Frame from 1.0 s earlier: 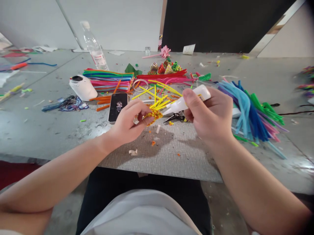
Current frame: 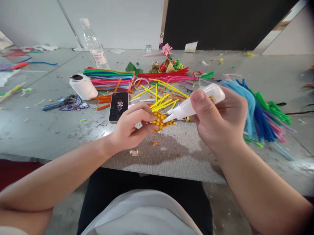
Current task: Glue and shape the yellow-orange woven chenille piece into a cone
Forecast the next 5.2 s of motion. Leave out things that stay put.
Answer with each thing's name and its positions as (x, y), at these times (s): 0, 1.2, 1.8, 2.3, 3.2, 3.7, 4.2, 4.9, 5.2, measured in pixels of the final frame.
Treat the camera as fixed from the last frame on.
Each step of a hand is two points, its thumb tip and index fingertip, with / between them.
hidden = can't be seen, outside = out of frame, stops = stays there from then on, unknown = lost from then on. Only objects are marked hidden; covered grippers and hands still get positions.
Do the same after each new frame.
yellow-orange woven chenille piece: (161, 121) (162, 120) (162, 119) (151, 106) (154, 111) (157, 114) (154, 112) (149, 105) (145, 103)
white glue bottle with yellow label: (196, 102) (202, 104) (208, 47) (150, 37) (170, 71) (171, 71) (176, 76) (182, 55) (177, 61)
left hand: (159, 125)/(154, 125) (158, 125)/(156, 125) (159, 125)/(156, 125) (150, 114)/(145, 113) (153, 121)/(151, 117) (152, 121)/(149, 118) (150, 120)/(146, 117) (148, 115)/(144, 112) (146, 111)/(143, 109)
right hand: (192, 91)/(198, 111) (200, 94)/(198, 103) (197, 41)/(213, 53) (125, 14)/(136, 20) outside/(169, 39) unknown

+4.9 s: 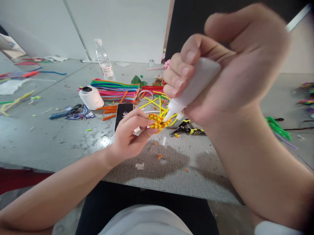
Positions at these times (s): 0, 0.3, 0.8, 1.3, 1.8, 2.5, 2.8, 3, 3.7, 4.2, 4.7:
yellow-orange woven chenille piece: (158, 122) (154, 120) (156, 121) (155, 121) (155, 121) (154, 122) (155, 122) (154, 121) (153, 120) stops
white glue bottle with yellow label: (194, 86) (188, 89) (187, 95) (187, 96) (186, 93) (189, 92) (187, 94) (186, 95) (190, 96) (192, 91) (187, 97)
left hand: (156, 130)/(154, 129) (154, 127)/(153, 127) (155, 130)/(153, 129) (154, 130)/(152, 131) (154, 130)/(152, 129) (152, 128)/(149, 127) (154, 128)/(151, 127) (154, 128)/(151, 127) (152, 128)/(150, 128) (153, 128)/(150, 124) (151, 128)/(149, 124)
right hand: (205, 27)/(204, 59) (195, 42)/(203, 59) (197, 35)/(204, 66) (218, 9)/(205, 66) (202, 37)/(204, 64) (188, 37)/(214, 67) (199, 39)/(213, 67) (208, 46)/(216, 68) (201, 36)/(223, 67) (198, 18)/(214, 70) unknown

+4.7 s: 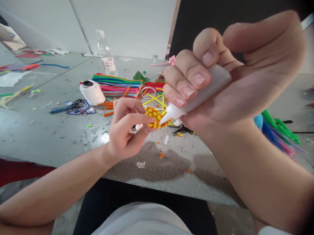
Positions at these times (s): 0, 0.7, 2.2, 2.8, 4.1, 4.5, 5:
white glue bottle with yellow label: (199, 93) (196, 92) (183, 82) (173, 77) hidden (190, 131) (192, 135)
left hand: (155, 126)/(153, 122) (153, 124)/(151, 120) (152, 123)/(150, 119) (148, 122)/(147, 118) (153, 120)/(151, 117) (153, 119)/(150, 117) (156, 121)/(155, 119)

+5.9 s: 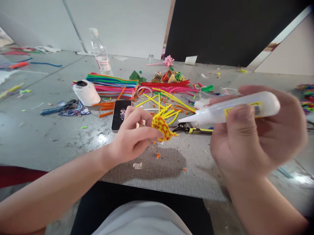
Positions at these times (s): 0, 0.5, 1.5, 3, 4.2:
yellow-orange woven chenille piece: (162, 129) (162, 128) (165, 135) (162, 129) (161, 131)
white glue bottle with yellow label: (233, 110) (224, 119) (210, 133) (200, 126) (200, 128)
left hand: (155, 131)/(162, 137) (155, 131)/(160, 135) (158, 139)/(165, 141) (161, 136)/(161, 133) (160, 139)/(160, 135)
right hand: (212, 114)/(223, 96) (217, 125)/(223, 113) (215, 119)/(201, 137) (203, 106)/(206, 128) (199, 115)/(199, 127)

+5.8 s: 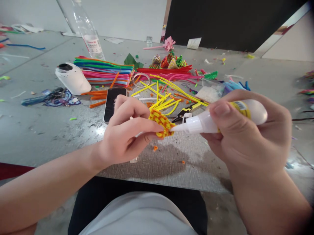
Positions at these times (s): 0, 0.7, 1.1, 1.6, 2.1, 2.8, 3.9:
yellow-orange woven chenille piece: (161, 124) (158, 122) (159, 118) (142, 102) (152, 111) (162, 120) (195, 95)
white glue bottle with yellow label: (221, 118) (220, 121) (233, 107) (172, 117) (165, 114) stops
left hand: (160, 132)/(162, 128) (155, 128)/(159, 129) (155, 124)/(156, 121) (137, 98)/(135, 97) (148, 106)/(145, 104) (156, 125)/(158, 117) (117, 105)/(109, 106)
right hand: (208, 103)/(217, 121) (205, 109)/(210, 125) (247, 86)/(230, 108) (164, 123)/(182, 117) (170, 124)/(180, 114) (169, 127)/(172, 121) (200, 93)/(203, 92)

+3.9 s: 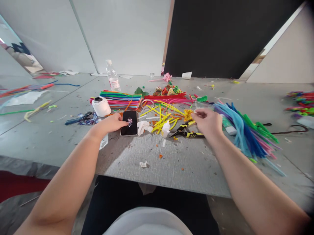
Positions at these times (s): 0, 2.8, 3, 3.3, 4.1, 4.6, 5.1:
yellow-orange woven chenille piece: (188, 116) (203, 102) (192, 113) (169, 133) (135, 149) (143, 144) (151, 142)
white glue bottle with yellow label: (166, 129) (166, 129) (166, 129) (166, 129) (166, 129) (166, 129) (181, 112)
orange thread tassel: hidden (187, 147) (187, 147) (187, 142) (189, 129) (178, 111) hidden
left hand: (130, 124)/(124, 125) (133, 109)/(128, 111) (171, 122)/(165, 116) (179, 135)/(170, 129) (135, 154)/(135, 148) (139, 149)/(141, 145) (141, 144)/(148, 139)
right hand: (192, 114)/(195, 113) (207, 102)/(194, 103) unknown

